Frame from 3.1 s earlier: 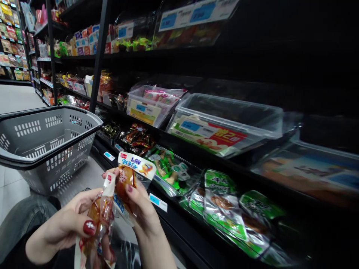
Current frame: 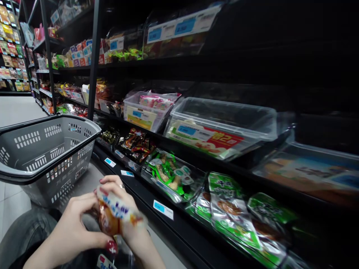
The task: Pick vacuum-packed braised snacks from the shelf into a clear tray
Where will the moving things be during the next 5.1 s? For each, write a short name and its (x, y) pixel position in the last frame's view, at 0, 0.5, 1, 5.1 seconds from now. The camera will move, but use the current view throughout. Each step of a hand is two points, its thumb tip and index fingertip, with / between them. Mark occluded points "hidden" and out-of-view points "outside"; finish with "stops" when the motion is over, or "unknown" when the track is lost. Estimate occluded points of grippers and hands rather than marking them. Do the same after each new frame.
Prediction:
vacuum-packed braised snack: (111, 217) (110, 215) (116, 235) hidden
left hand: (113, 237)/(108, 223) (107, 218)/(100, 226) (114, 264)/(105, 246) outside
right hand: (107, 196)/(100, 197) (118, 188)/(115, 192) (134, 216)/(136, 214) (142, 202)/(138, 205)

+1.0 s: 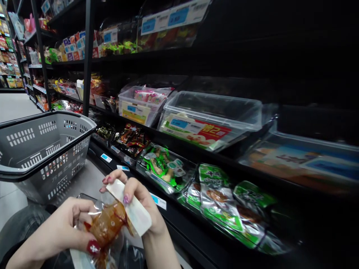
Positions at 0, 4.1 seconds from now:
left hand: (106, 251)/(99, 236) outside
right hand: (126, 206)/(128, 203) (135, 193)/(131, 196)

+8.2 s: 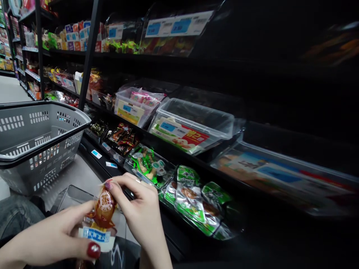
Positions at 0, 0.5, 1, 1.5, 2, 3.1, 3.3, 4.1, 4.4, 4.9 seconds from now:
vacuum-packed braised snack: (103, 214) (102, 212) (104, 214) (103, 193) (97, 192) (92, 205) (92, 206) (72, 212) (79, 204) (90, 187)
left hand: (97, 248)/(110, 200) (99, 239)/(113, 214) (97, 236)/(112, 211) (88, 218)/(110, 194) (87, 188)/(86, 192) (94, 216)/(101, 201) (97, 222)/(105, 204) (80, 188)/(78, 187) (72, 167)/(73, 168) (86, 193)/(83, 205)
right hand: (109, 180)/(107, 190) (107, 174)/(105, 185) (111, 179)/(107, 184) (117, 171)/(113, 167) (108, 181)/(110, 177) (102, 197)/(107, 195) (100, 199)/(106, 195) (83, 209)/(85, 193) (81, 186)/(89, 194) (97, 173)/(105, 186)

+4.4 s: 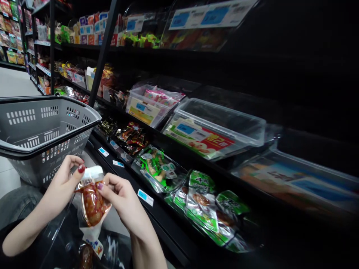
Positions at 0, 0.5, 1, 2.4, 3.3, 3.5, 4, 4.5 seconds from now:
vacuum-packed braised snack: (93, 202) (104, 185) (103, 188) hidden hidden hidden hidden hidden
vacuum-packed braised snack: (87, 256) (87, 256) (87, 256) (87, 256) (117, 210) (106, 187) (112, 191) (118, 211)
left hand: (85, 164)/(85, 165) (100, 191)/(96, 203) (99, 198)/(88, 205) (112, 148)/(111, 146) unknown
right hand: (95, 184)/(101, 192) (111, 172)/(119, 186) (113, 174)/(119, 188) (155, 173)/(150, 181) (132, 195)/(129, 192) (114, 194)/(115, 193) (119, 183)/(114, 169) (148, 218)/(132, 173)

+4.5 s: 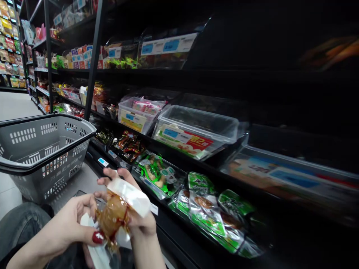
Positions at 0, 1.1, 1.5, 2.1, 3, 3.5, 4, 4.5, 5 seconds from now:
vacuum-packed braised snack: (114, 217) (110, 202) (93, 247) (101, 199) (100, 218) (104, 197) (107, 201) (106, 198) (98, 202)
left hand: (108, 241)/(95, 219) (93, 198)/(91, 205) (89, 210)/(94, 218) (101, 222)/(100, 229) (96, 232)/(112, 219) (91, 203)/(83, 210) (94, 202)/(83, 211) (103, 225)/(99, 182) (93, 209)/(107, 195)
right hand: (129, 212)/(118, 177) (126, 196)/(131, 193) (84, 246)/(88, 227) (106, 179)/(105, 188) (109, 188)/(103, 186) (125, 175)/(115, 175) (119, 176)/(124, 188) (115, 178)/(119, 189) (113, 181)/(115, 173)

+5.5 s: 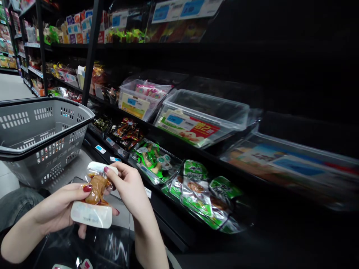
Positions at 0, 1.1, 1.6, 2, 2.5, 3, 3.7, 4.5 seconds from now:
vacuum-packed braised snack: hidden hidden outside outside (121, 213) (107, 181) (98, 193) (103, 191)
right hand: (103, 166)/(105, 176) (154, 162)/(149, 171) (159, 162)/(156, 173) (152, 167)/(150, 177) (112, 188)/(117, 194) (118, 164)/(116, 171) (130, 168)/(111, 160) (113, 161)/(111, 166)

